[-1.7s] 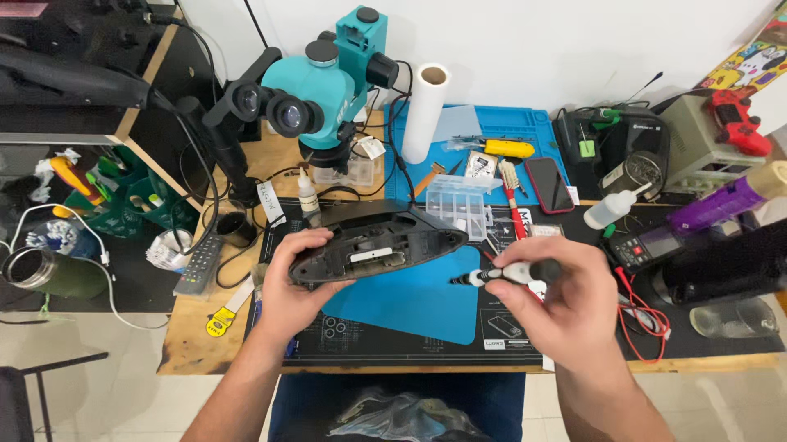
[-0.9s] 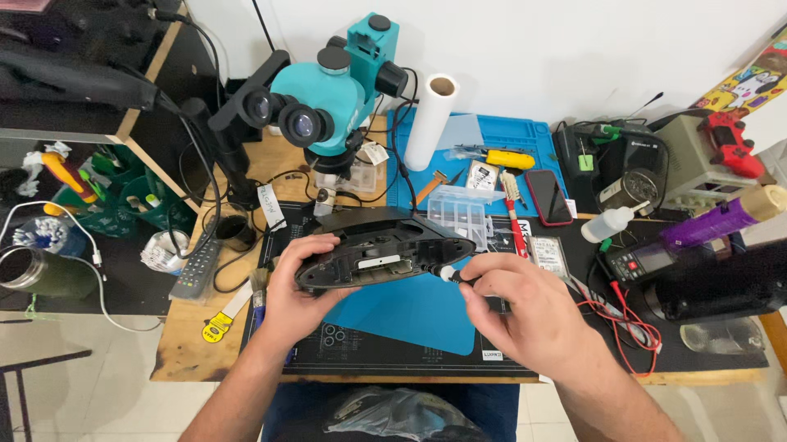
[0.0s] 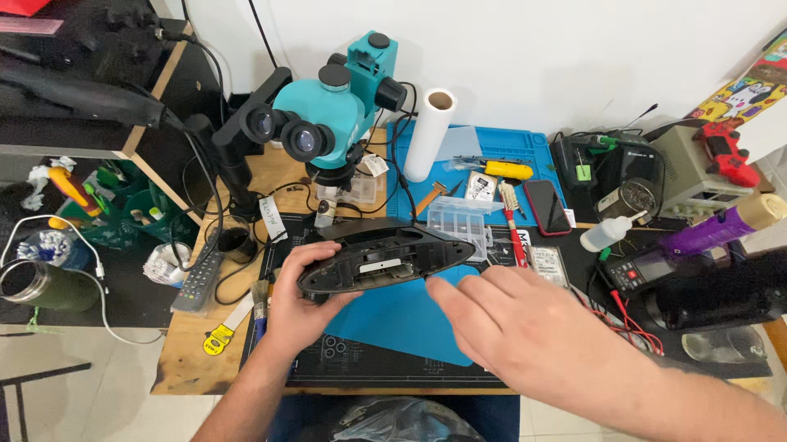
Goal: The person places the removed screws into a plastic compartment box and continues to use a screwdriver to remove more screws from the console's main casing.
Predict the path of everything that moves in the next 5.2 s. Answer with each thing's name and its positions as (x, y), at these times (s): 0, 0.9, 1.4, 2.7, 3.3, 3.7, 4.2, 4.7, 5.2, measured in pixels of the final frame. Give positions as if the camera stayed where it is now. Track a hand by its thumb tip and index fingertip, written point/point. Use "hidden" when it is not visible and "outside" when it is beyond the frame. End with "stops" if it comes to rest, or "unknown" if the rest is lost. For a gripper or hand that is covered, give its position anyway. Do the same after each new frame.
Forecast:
black and silver precision screwdriver: hidden hidden (447, 282) hidden hidden (505, 295) (448, 309) hidden hidden
right hand: (450, 322)/(436, 285) (471, 301)/(436, 283) (426, 312)/(463, 289) (451, 299)/(431, 277) (461, 300)/(447, 283) (516, 311)/(521, 286) (458, 325)/(452, 318) (421, 273)/(420, 264) (423, 265)/(432, 265)

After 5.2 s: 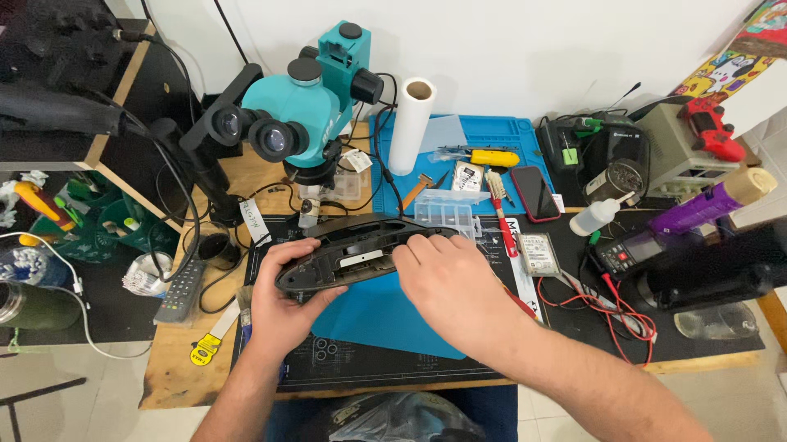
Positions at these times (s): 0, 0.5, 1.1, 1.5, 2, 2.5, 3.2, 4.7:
black and silver precision screwdriver: hidden hidden (440, 304) (440, 304) (440, 304) (440, 304) (537, 294) (333, 294)
right hand: (407, 263)/(416, 262) (411, 265)/(407, 260) (474, 241)/(467, 236) (472, 249)/(467, 242) (465, 238)/(461, 221) (452, 303)/(459, 291) (552, 313)/(568, 301) (313, 316)/(338, 299)

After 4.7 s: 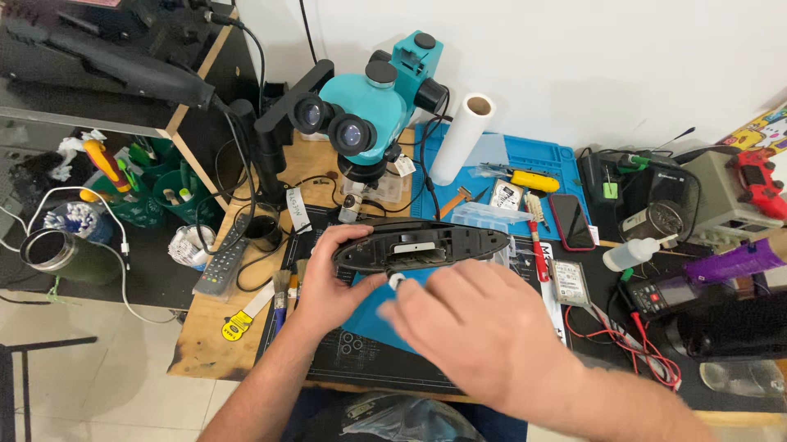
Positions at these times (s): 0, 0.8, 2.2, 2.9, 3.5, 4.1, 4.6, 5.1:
black and silver precision screwdriver: (406, 287) hidden hidden hidden hidden (550, 267) (527, 275) (517, 293)
right hand: (383, 306)/(413, 293) (389, 313)/(367, 285) (365, 310)/(420, 294) (403, 280)/(389, 284) (385, 292)/(411, 280) (561, 277)/(581, 264) (536, 274)/(548, 278) (518, 293)/(536, 305)

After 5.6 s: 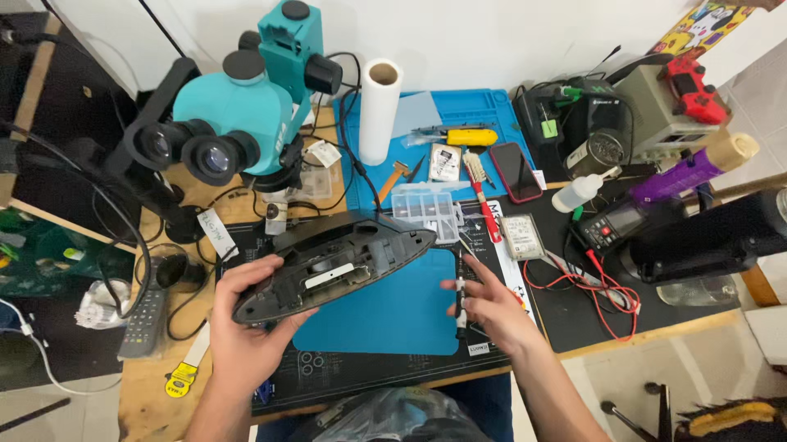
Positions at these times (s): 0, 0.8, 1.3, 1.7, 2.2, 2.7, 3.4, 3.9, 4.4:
black game console casing: (333, 266) (337, 266) (337, 262) (334, 261) (336, 257) (333, 251) (317, 256) (311, 262) (310, 259)
black and silver precision screwdriver: (460, 298) hidden hidden hidden hidden (444, 332) (301, 266) (262, 297) hidden
left hand: (309, 309)/(268, 273) (306, 312)/(272, 275) (308, 307)/(270, 274) (311, 302)/(268, 267) (308, 300)/(262, 269) (301, 294)/(246, 259) (299, 286)/(242, 253) (299, 291)/(247, 259) (294, 284)/(245, 258)
right hand: (464, 302)/(464, 258) (453, 242)/(448, 241) (422, 278)/(436, 270) (427, 263)/(434, 263) (460, 245)/(448, 232) (458, 353)/(449, 329) (285, 284)/(297, 257) (260, 311)/(259, 303) (226, 325)/(142, 296)

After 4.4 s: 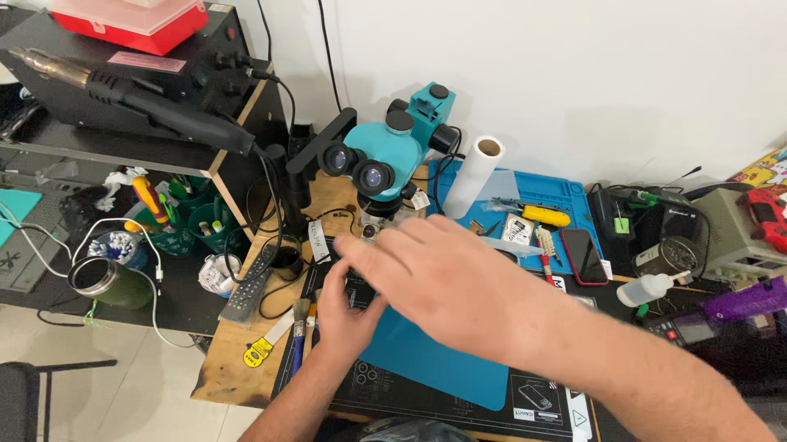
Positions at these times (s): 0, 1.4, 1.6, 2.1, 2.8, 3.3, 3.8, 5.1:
black game console casing: (406, 273) (405, 274) (406, 275) (407, 275) (405, 274) (406, 274) (405, 273) (432, 267)
right hand: (385, 279)/(343, 243) (400, 276)/(357, 257) (392, 258)/(384, 257) (367, 268)/(392, 250) (394, 278)/(358, 250) (395, 265)/(381, 252) (368, 266)/(408, 256) (556, 320)/(581, 322)

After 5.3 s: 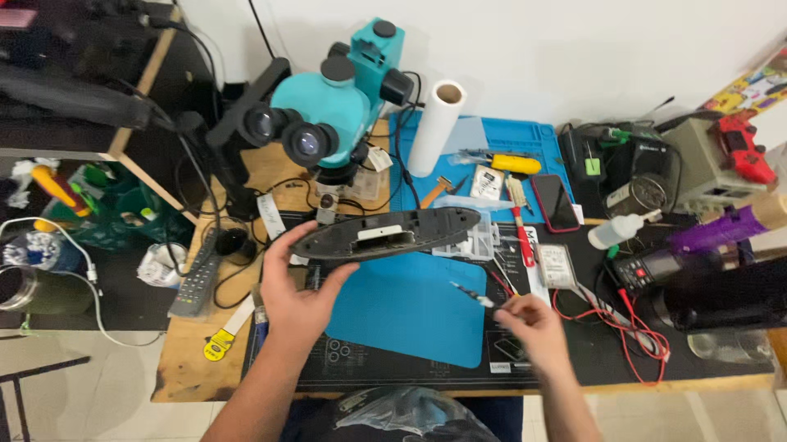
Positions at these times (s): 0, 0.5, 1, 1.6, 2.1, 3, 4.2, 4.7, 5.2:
black and silver precision screwdriver: (488, 303) (465, 302) stops
left hand: (349, 262)/(308, 226) (351, 265)/(300, 234) (353, 266)/(299, 229) (356, 263)/(300, 228) (357, 266)/(307, 230) (357, 262)/(302, 226) (356, 265)/(303, 229) (357, 265)/(306, 226) (355, 274)/(299, 244)
right hand: (497, 316)/(513, 316) (479, 314)/(482, 309) (487, 414)/(492, 426) (451, 440)/(447, 404) outside outside/(436, 399) outside/(486, 439) (520, 366)/(519, 361) (516, 251)/(516, 246)

